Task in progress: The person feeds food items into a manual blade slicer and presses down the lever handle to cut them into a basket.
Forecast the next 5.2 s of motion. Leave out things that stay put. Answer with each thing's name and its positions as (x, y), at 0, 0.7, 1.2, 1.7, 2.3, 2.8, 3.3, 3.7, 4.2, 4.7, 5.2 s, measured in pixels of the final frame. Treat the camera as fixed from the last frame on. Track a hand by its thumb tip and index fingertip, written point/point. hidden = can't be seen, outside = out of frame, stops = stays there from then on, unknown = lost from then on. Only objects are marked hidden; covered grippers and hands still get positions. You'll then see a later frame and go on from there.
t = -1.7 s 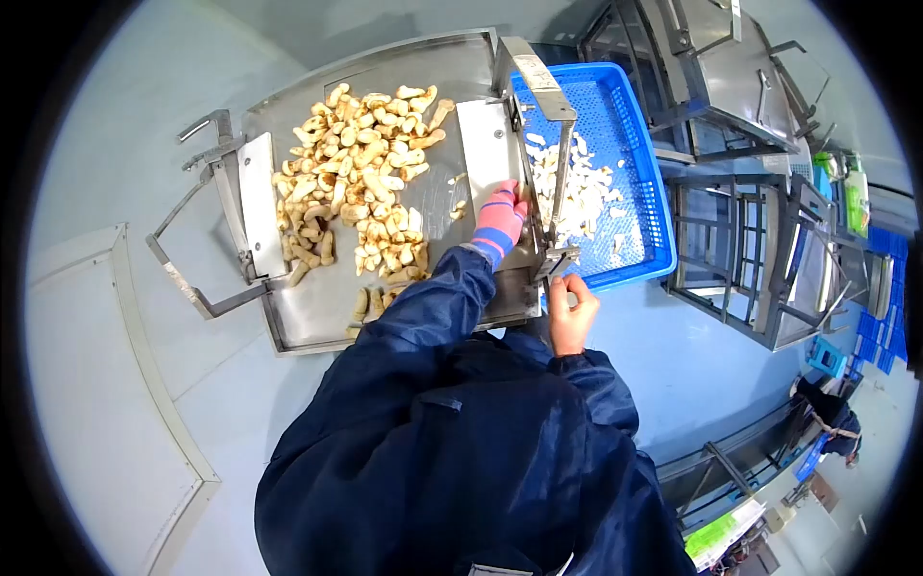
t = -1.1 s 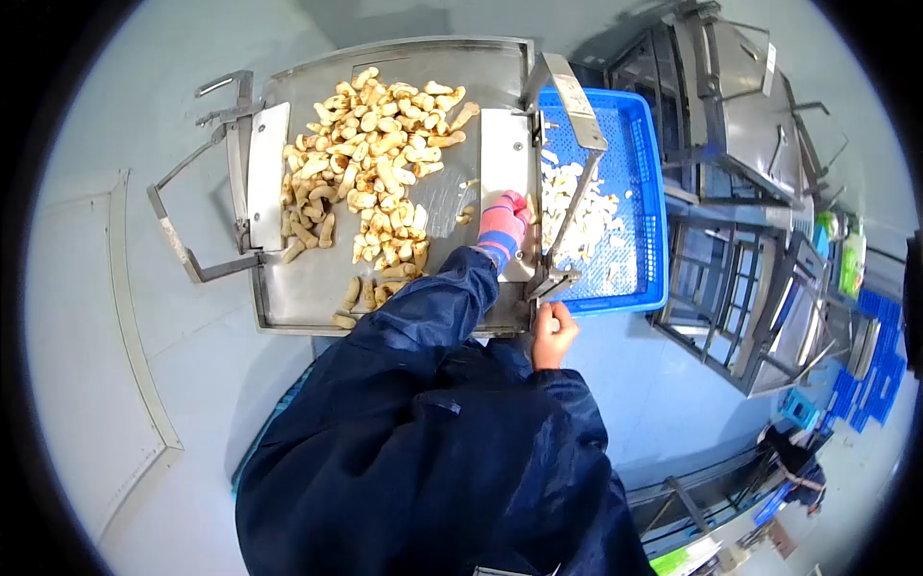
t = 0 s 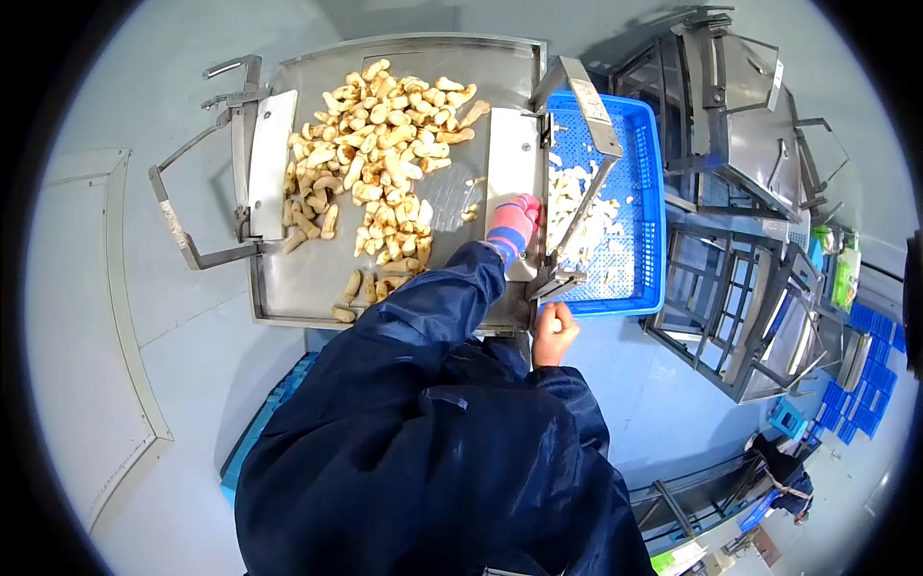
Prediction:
pale yellow root piece: hidden (434, 147) (535, 204) (537, 203) (538, 211) (538, 212) (539, 214) (561, 204) hidden hidden hidden
pale yellow root piece: hidden hidden hidden hidden hidden hidden hidden hidden (511, 186) (536, 211) (538, 208)
left hand: (533, 210)/(536, 206) (446, 170)/(447, 165) (537, 213)/(528, 195) (537, 207)/(531, 201) (536, 221)/(532, 215) (532, 219)/(537, 216) (536, 220)/(535, 214) (554, 215)/(554, 204) (518, 195)/(519, 182) (532, 219)/(532, 203) (535, 220)/(536, 199)

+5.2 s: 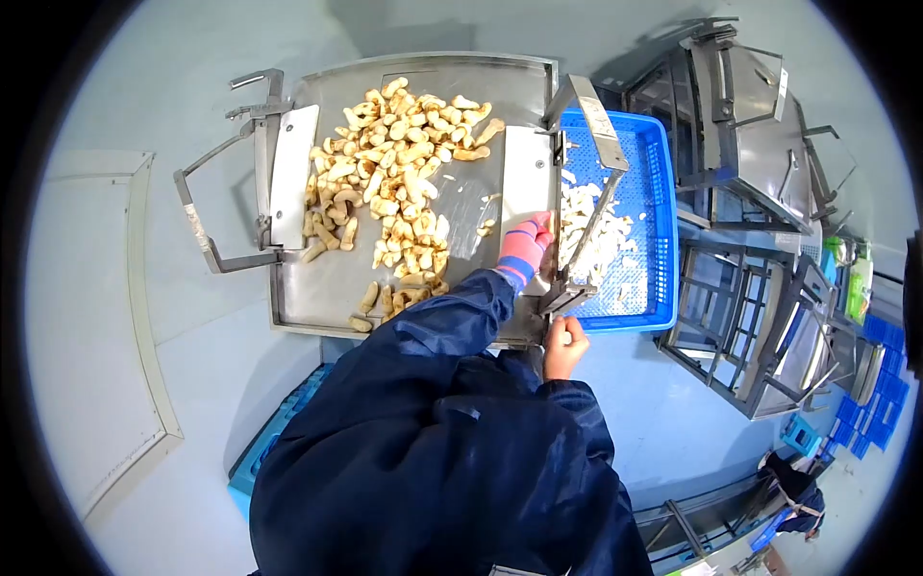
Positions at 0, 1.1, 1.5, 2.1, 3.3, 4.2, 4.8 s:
pale yellow root piece: hidden hidden (404, 168) (548, 223) (553, 225) hidden hidden
pale yellow root piece: hidden hidden hidden hidden hidden (411, 198) (552, 236)
left hand: (548, 235)/(549, 215) (561, 227)/(559, 219) (424, 180)/(401, 166) (544, 231)/(541, 214) (550, 235)/(552, 218) (416, 216)/(411, 198) (545, 238)/(542, 230)

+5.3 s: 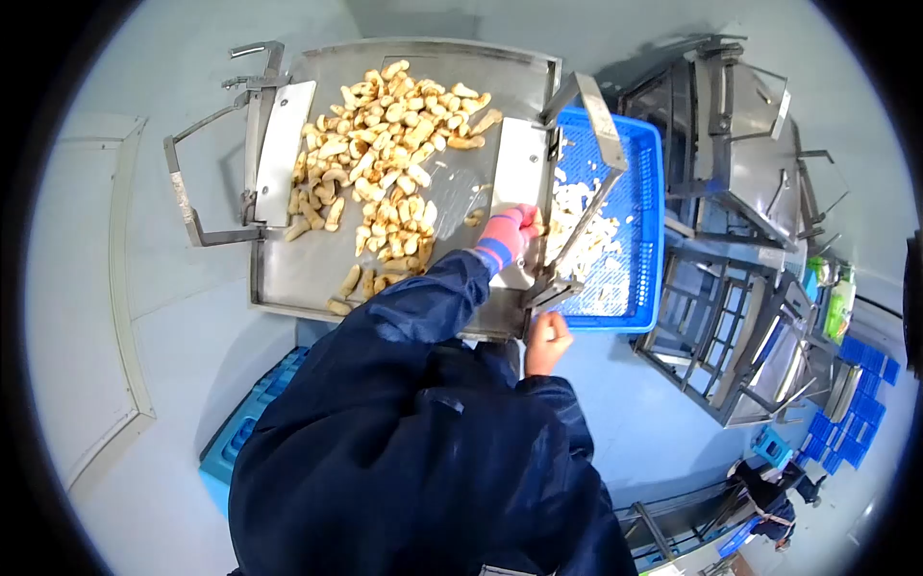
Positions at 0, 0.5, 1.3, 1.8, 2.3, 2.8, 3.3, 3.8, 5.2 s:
pale yellow root piece: (538, 220) (543, 219) (546, 224) (559, 219) hidden hidden hidden hidden hidden
pale yellow root piece: hidden hidden hidden hidden (469, 202) (537, 218) (541, 218) (540, 220) hidden
left hand: (534, 230)/(537, 212) (539, 231)/(541, 214) (539, 227)/(544, 215) (551, 229)/(553, 214) (471, 213)/(470, 195) (536, 226)/(534, 209) (537, 227)/(539, 210) (536, 223)/(538, 211) (445, 190)/(434, 177)

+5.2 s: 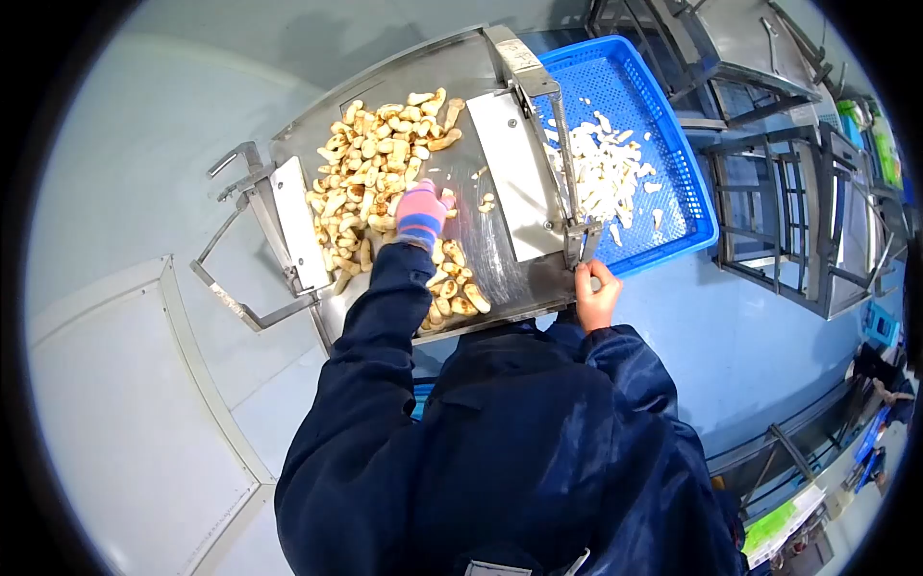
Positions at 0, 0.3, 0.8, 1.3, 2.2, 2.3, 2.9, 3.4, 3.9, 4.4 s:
pale yellow root piece: (441, 197) (518, 189) (546, 180) (549, 181) (553, 180) (552, 180) (557, 169) hidden hidden hidden
pale yellow root piece: (418, 185) (418, 185) (418, 185) (418, 185) (418, 185) (418, 185) (418, 185) (484, 171) (538, 169) (543, 174)
left hand: (444, 192)/(430, 185) (518, 173)/(511, 174) (544, 191)/(535, 169) (544, 196)/(537, 173) (547, 194)/(542, 176) (547, 193)/(543, 176) (546, 176)/(546, 168) (494, 176)/(494, 165) (542, 178)/(532, 166) (543, 181)/(538, 167)

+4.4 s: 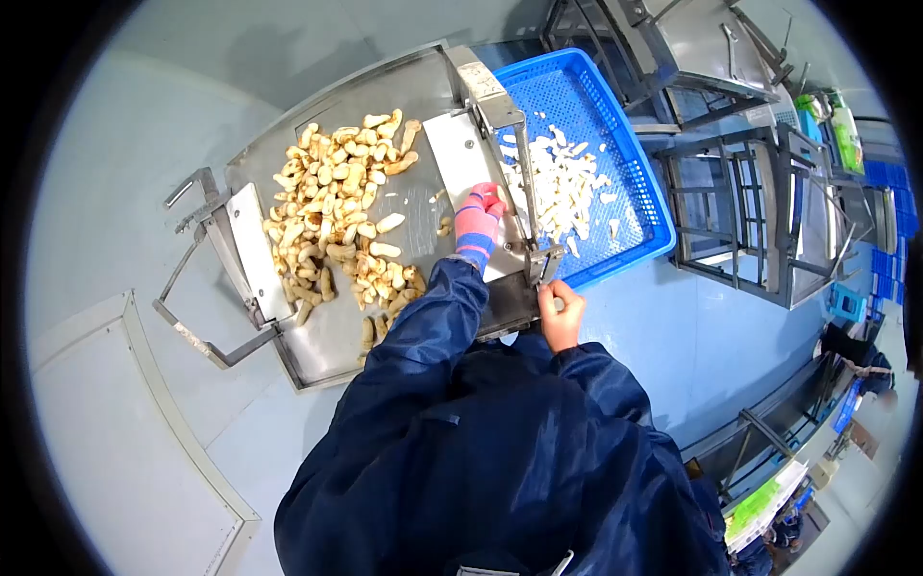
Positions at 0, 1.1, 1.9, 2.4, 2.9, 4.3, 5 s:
pale yellow root piece: (389, 223) (389, 223) (411, 212) (504, 198) stops
left hand: (501, 203)/(496, 188) (504, 203)/(500, 190) (418, 216)/(409, 205) (498, 197)/(492, 192) (502, 206)/(495, 196) (504, 205)/(502, 194) (509, 198)/(505, 192)

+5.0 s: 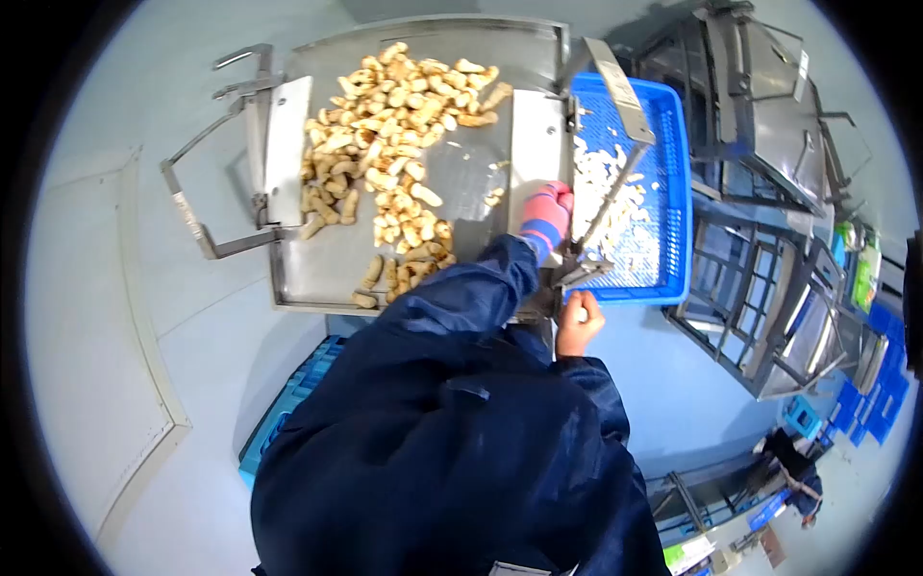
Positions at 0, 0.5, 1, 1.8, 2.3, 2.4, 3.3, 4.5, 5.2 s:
steel slicer blade with lever handle: (568, 225) (569, 226) (578, 223) (576, 225) (589, 228) (576, 226) (576, 222) (584, 226) (572, 228)
pale yellow root piece: hidden (421, 162) (548, 177) (562, 190) (564, 192) (566, 190) (567, 193) (571, 195) (562, 192)
left hand: (571, 197)/(568, 190) (432, 190)/(424, 168) (545, 192)/(542, 170) (561, 202)/(556, 180) (560, 202)/(560, 180) (561, 203)/(561, 181) (562, 203)/(565, 184) (562, 205)/(568, 185) (559, 202)/(558, 188)
right hand: (573, 294)/(570, 307) (576, 292)/(571, 311) (584, 291)/(582, 305) (581, 292)/(579, 304) (589, 288)/(587, 303) (580, 291)/(579, 303) (585, 288)/(583, 301) (591, 287)/(588, 300) (581, 291)/(579, 303)

